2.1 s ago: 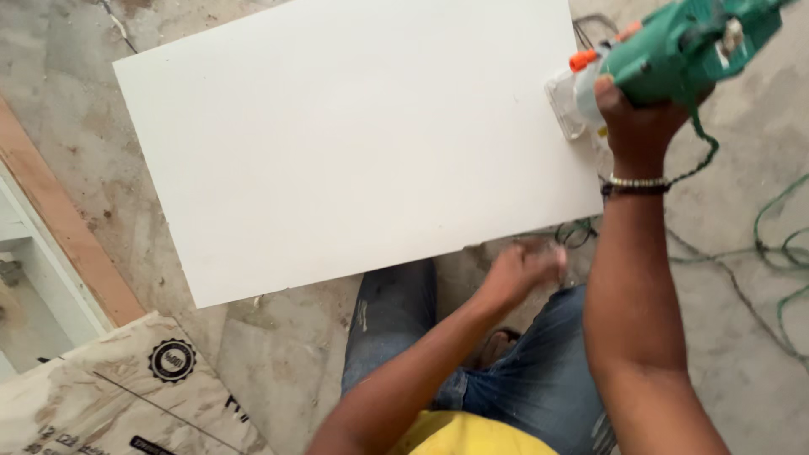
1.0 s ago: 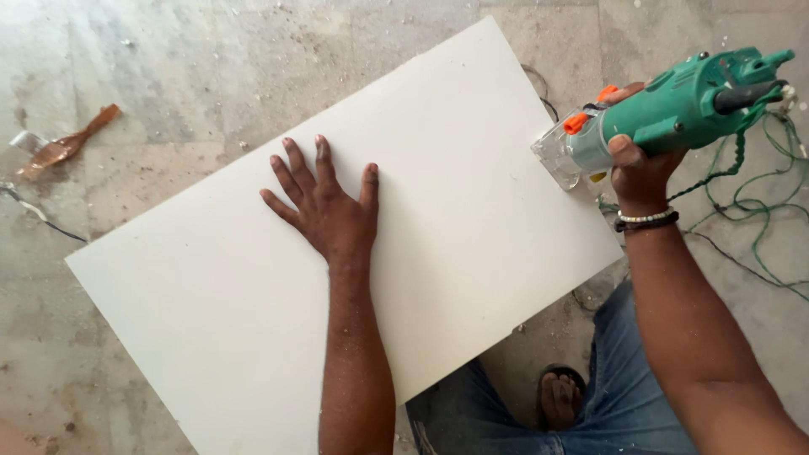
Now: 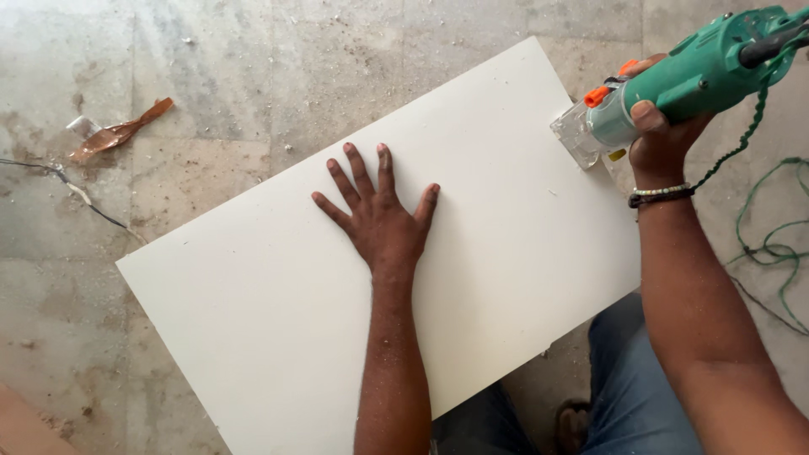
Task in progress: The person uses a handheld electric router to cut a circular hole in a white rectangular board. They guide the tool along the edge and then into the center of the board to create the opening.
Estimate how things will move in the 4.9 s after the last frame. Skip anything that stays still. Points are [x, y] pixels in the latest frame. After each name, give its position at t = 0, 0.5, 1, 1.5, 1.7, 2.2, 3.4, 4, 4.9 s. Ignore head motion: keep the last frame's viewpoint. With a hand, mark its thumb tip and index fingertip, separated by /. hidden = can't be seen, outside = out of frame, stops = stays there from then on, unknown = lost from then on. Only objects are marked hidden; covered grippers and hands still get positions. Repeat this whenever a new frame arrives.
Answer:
green handheld electric router: [683, 83] [660, 57] [645, 46] [616, 23] [606, 9] outside outside outside outside
right hand: [636, 107]/[662, 68] [621, 87]/[639, 44] [604, 72]/[629, 27] [587, 46]/outside [582, 33]/outside [572, 24]/outside [551, 7]/outside [551, 8]/outside [527, 8]/outside

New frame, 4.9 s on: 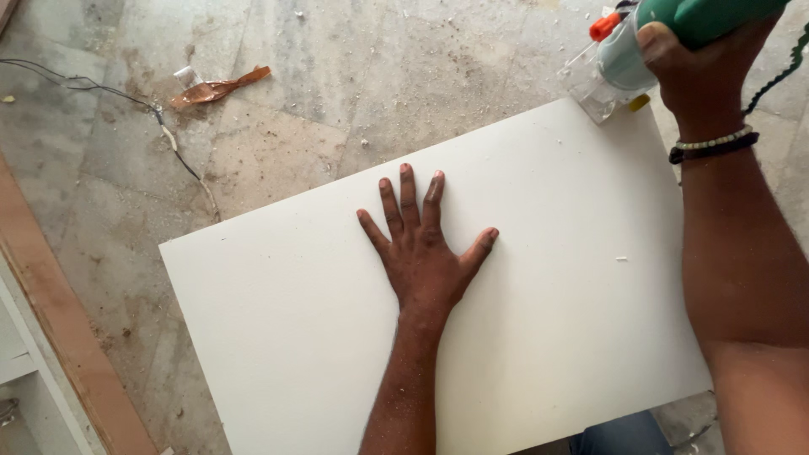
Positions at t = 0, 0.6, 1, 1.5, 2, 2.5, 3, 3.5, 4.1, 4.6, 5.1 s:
green handheld electric router: [670, 23] [706, 15] [716, 10] [715, 11] [687, 13] [602, 31] [518, 58] [474, 83] [410, 119] [405, 129] [411, 124]
left hand: [494, 237]/[436, 174] [494, 237]/[436, 176] [494, 238]/[436, 177] [496, 237]/[437, 176] [498, 237]/[439, 176] [477, 221]/[431, 188] [463, 212]/[448, 239] [452, 207]/[449, 244] [433, 223]/[433, 259] [482, 235]/[483, 261] [462, 227]/[474, 257]
right hand: [650, 46]/outside [670, 21]/outside [689, 21]/outside [695, 28]/outside [670, 33]/outside [565, 71]/[581, 9] [482, 114]/[498, 36] [441, 138]/[455, 70] [382, 170]/[387, 110] [382, 179]/[389, 110] [392, 180]/[398, 116]

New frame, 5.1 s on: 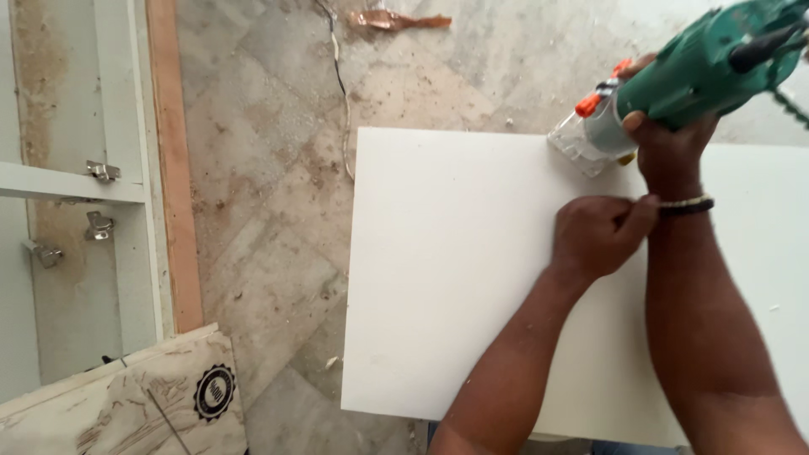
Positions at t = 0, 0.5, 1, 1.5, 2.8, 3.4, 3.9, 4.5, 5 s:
green handheld electric router: [683, 78] [693, 87] [675, 87] [627, 78] [513, 79] [461, 80] [425, 85] [385, 82] [356, 85]
left hand: [655, 199]/[632, 232] [414, 294]/[359, 280] [407, 311]/[363, 315] [411, 310]/[365, 313] [423, 316]/[368, 310] [425, 320]/[375, 310] [429, 323]/[381, 312] stops
right hand: [625, 122]/[660, 66] [623, 120]/[662, 72] [625, 120]/[670, 66] [577, 116]/[609, 56] [476, 111]/[499, 43] [438, 115]/[462, 42] [394, 120]/[429, 44] [359, 118]/[391, 40] [333, 126]/[337, 47]

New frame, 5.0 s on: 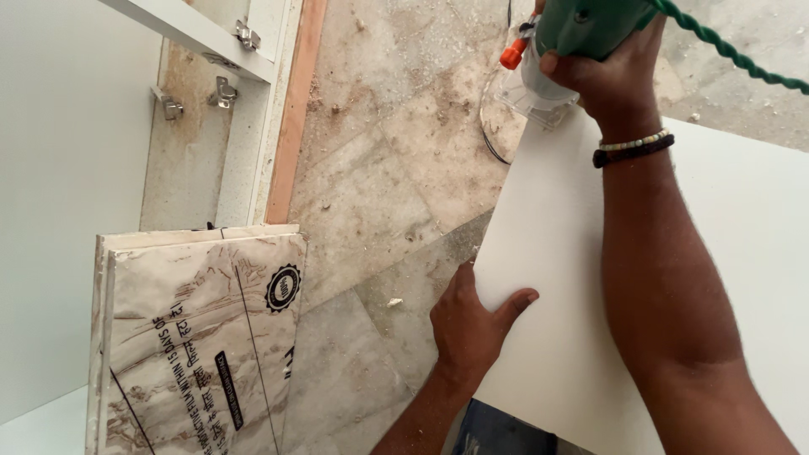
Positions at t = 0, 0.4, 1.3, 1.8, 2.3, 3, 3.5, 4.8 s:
green handheld electric router: [587, 28] [576, 42] [596, 26] [593, 40] [617, 19] [622, 20] [587, 35] [582, 25]
left hand: [541, 294]/[482, 274] [545, 294]/[489, 262] [545, 287]/[481, 250] [545, 285]/[479, 249] [544, 286]/[479, 250] [542, 287]/[477, 250] [544, 289]/[480, 256] [543, 291]/[479, 258]
right hand: [541, 64]/outside [532, 82]/[551, 11] [587, 35]/outside [568, 57]/[593, 7] [600, 32]/outside [605, 39]/outside [593, 44]/outside [568, 55]/outside

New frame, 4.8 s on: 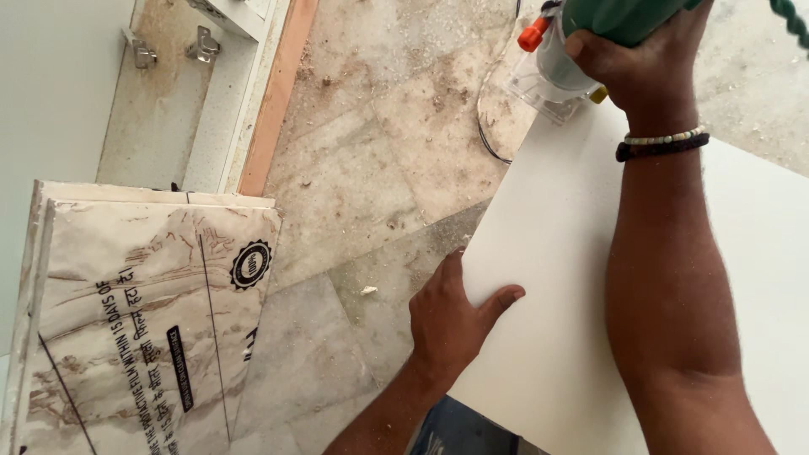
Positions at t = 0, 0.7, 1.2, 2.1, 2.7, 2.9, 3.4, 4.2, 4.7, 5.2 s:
green handheld electric router: [607, 23] [611, 66] [604, 124] [590, 156] [583, 231] [559, 236] [612, 104] [561, 253] [521, 328] [505, 339]
left hand: [527, 292]/[463, 253] [528, 293]/[465, 248] [528, 294]/[466, 245] [477, 351]/[468, 328] [494, 366]/[488, 345] [496, 366]/[489, 343] [498, 369]/[497, 355] [503, 357]/[496, 344] [500, 361]/[493, 345] [483, 384]/[483, 342]
right hand: [589, 52]/outside [546, 107]/[572, 38] [530, 178]/[551, 99] [527, 213]/[544, 125] [535, 285]/[541, 215] [516, 288]/[521, 238] [576, 120]/[602, 68] [508, 302]/[526, 222] [473, 367]/[481, 301] [454, 374]/[465, 308]

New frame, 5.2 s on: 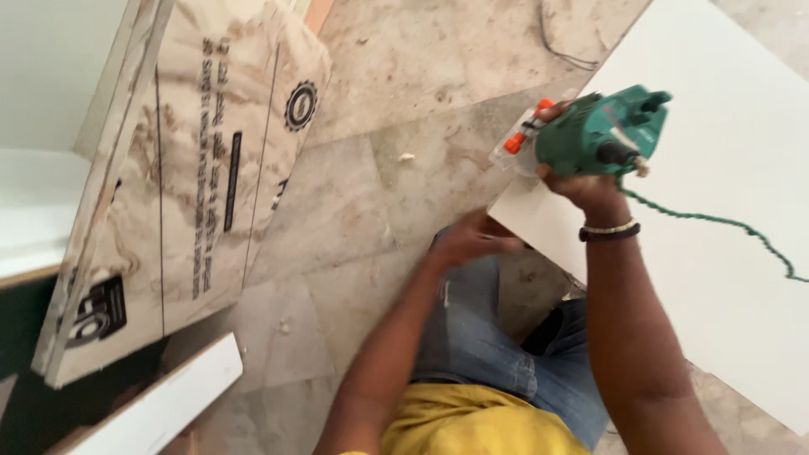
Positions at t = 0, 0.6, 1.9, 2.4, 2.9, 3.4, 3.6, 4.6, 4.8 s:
green handheld electric router: [592, 134] [567, 159] [513, 250] [521, 264] [512, 313] [584, 330] [583, 326] [553, 275] [552, 271]
left hand: [507, 246]/[511, 217] [605, 80]/[567, 90] [610, 70]/[587, 65] [613, 112]/[571, 87] [630, 123]/[607, 72] [634, 136]/[601, 108] [635, 130]/[608, 93] [566, 154]/[551, 165] [564, 151]/[550, 161]
right hand: [532, 168]/[559, 110] [513, 174]/[545, 120] [472, 255]/[496, 205] [475, 271]/[502, 221] [469, 321]/[499, 265] [527, 318]/[585, 286] [524, 309]/[585, 281] [498, 273]/[547, 240] [496, 267]/[544, 237]

